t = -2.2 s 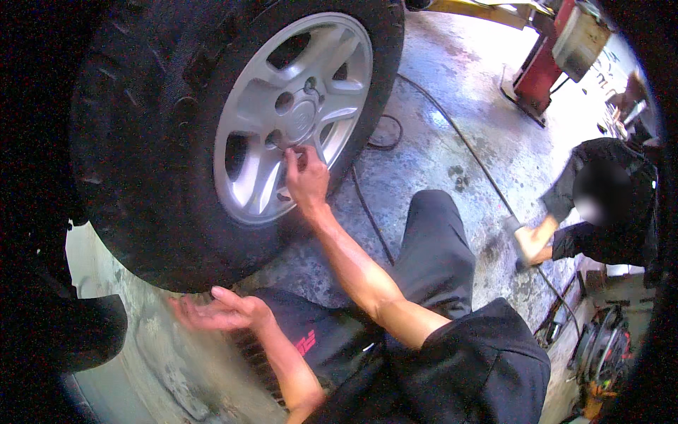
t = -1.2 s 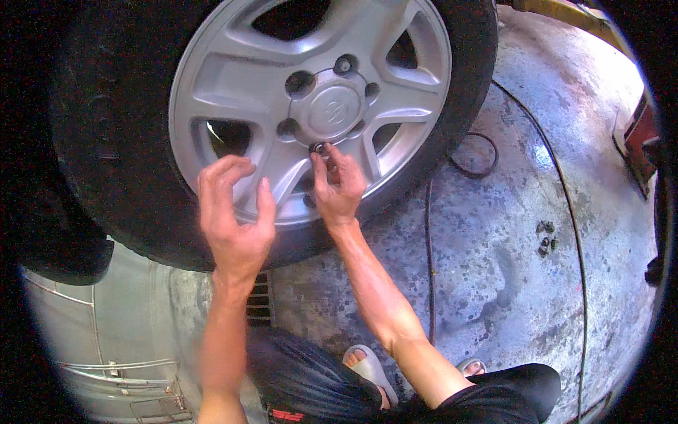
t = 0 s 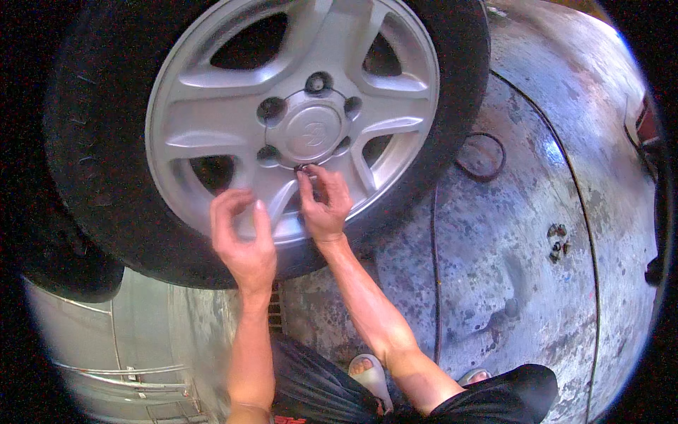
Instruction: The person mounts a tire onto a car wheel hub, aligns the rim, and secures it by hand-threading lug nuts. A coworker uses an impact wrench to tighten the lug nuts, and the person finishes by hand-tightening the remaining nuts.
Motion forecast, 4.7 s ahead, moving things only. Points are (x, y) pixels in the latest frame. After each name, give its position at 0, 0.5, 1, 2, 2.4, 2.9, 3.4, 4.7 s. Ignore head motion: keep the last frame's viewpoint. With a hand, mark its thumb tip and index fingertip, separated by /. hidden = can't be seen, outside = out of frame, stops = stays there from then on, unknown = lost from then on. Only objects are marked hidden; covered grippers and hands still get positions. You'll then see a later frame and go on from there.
left hand: (258, 205)/(247, 197) (231, 207)/(222, 200) (238, 204)/(228, 195) (258, 207)/(246, 201) (258, 208)/(246, 202) (245, 198)/(235, 190) (244, 195)/(235, 188) (334, 231)/(331, 217)
right hand: (301, 178)/(310, 168) (291, 180)/(302, 168) (293, 176)/(306, 166) (300, 174)/(310, 167) (304, 172)/(313, 165) (297, 172)/(309, 165) (295, 173)/(308, 166) (542, 230)/(558, 219)

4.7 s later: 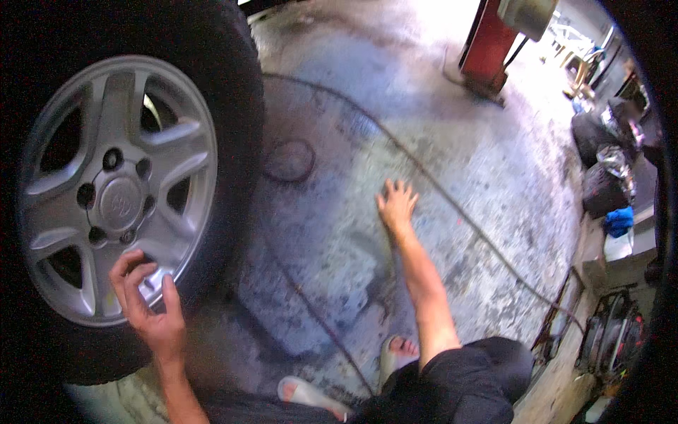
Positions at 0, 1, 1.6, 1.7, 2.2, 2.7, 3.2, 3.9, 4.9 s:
dark metal lug nut: hidden hidden (191, 330) (186, 327) (148, 227) (102, 238) stops
bunch of dark lug nuts: hidden (386, 214) (205, 336) (204, 331) (138, 326) (121, 340) (124, 348) hidden hidden
left hand: (161, 280)/(151, 269) (195, 286)/(194, 270) (191, 310)/(210, 283) (196, 306)/(213, 282) (117, 309)/(139, 304) (99, 327)/(115, 319) (101, 335)/(117, 326) (278, 419)/(270, 411) (276, 409)/(265, 404)
right hand: (379, 196)/(390, 179) (397, 183)/(393, 194) (188, 346)/(183, 312) (185, 345)/(174, 308) (149, 239)/(146, 212) (110, 246)/(104, 231) (108, 241)/(102, 229) stops

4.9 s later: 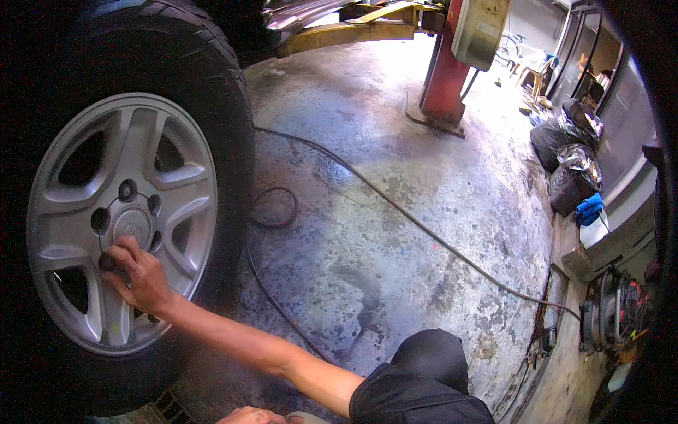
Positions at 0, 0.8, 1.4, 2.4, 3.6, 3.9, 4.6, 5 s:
bunch of dark lug nuts: hidden (292, 420) (293, 420) (291, 415) (276, 404) (272, 402) stops
left hand: outside outside/(296, 422) outside/(296, 423) (309, 422)/(297, 415) (301, 407)/(298, 402) (298, 403)/(294, 399) stops

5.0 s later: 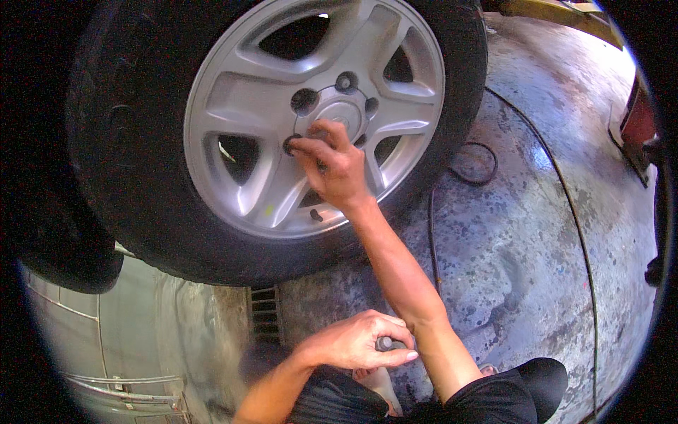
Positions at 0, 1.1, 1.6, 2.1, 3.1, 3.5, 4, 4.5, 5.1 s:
bunch of dark lug nuts: (387, 343) (366, 311) (346, 281) (337, 273) (338, 275) (337, 274) (336, 272) stops
left hand: (409, 358)/(407, 352) (398, 307)/(407, 317) (329, 247)/(366, 255) (309, 244)/(348, 247) (315, 246)/(347, 247) (314, 243)/(347, 249) (315, 245)/(346, 247) (307, 241)/(345, 247) (303, 240)/(343, 246)

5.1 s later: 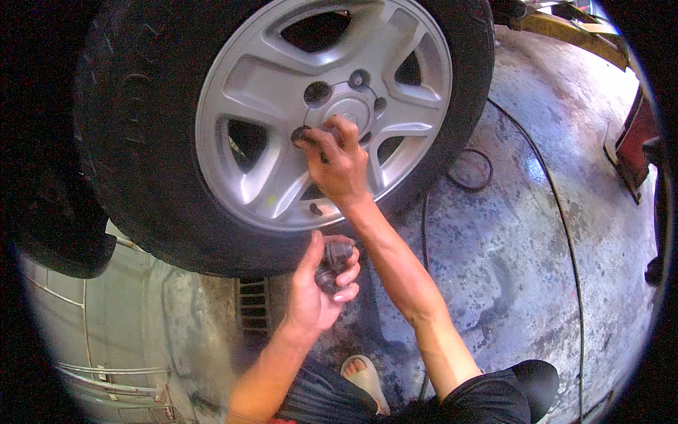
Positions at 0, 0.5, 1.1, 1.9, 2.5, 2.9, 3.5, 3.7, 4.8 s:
bunch of dark lug nuts: (333, 265) (337, 264) (333, 266) (340, 262) (347, 260) (343, 252) (337, 254) (334, 254) hidden
left hand: (306, 231)/(346, 239) (309, 230)/(349, 240) (306, 231)/(346, 240) (312, 226)/(354, 237) (318, 225)/(364, 238) (314, 219)/(357, 231) (310, 220)/(351, 231) (306, 220)/(348, 233) unknown

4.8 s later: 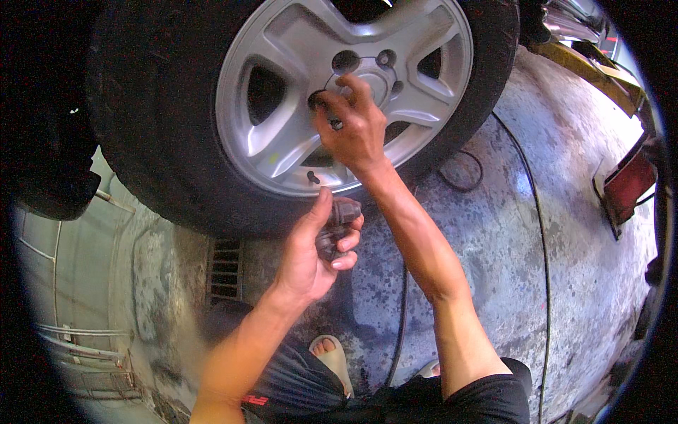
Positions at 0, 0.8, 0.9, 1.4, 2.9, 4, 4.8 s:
bunch of dark lug nuts: hidden (341, 224) (341, 224) (339, 225) (313, 202) (316, 215) (307, 215)
dark metal lug nut: hidden hidden hidden hidden (322, 162) (344, 64) (332, 63)
right hand: (316, 111)/(323, 97) (320, 107)/(323, 97) (323, 106)/(325, 96) (324, 106)/(326, 97) (339, 171)/(331, 148) (346, 72)/(350, 64) (333, 67)/(347, 62)

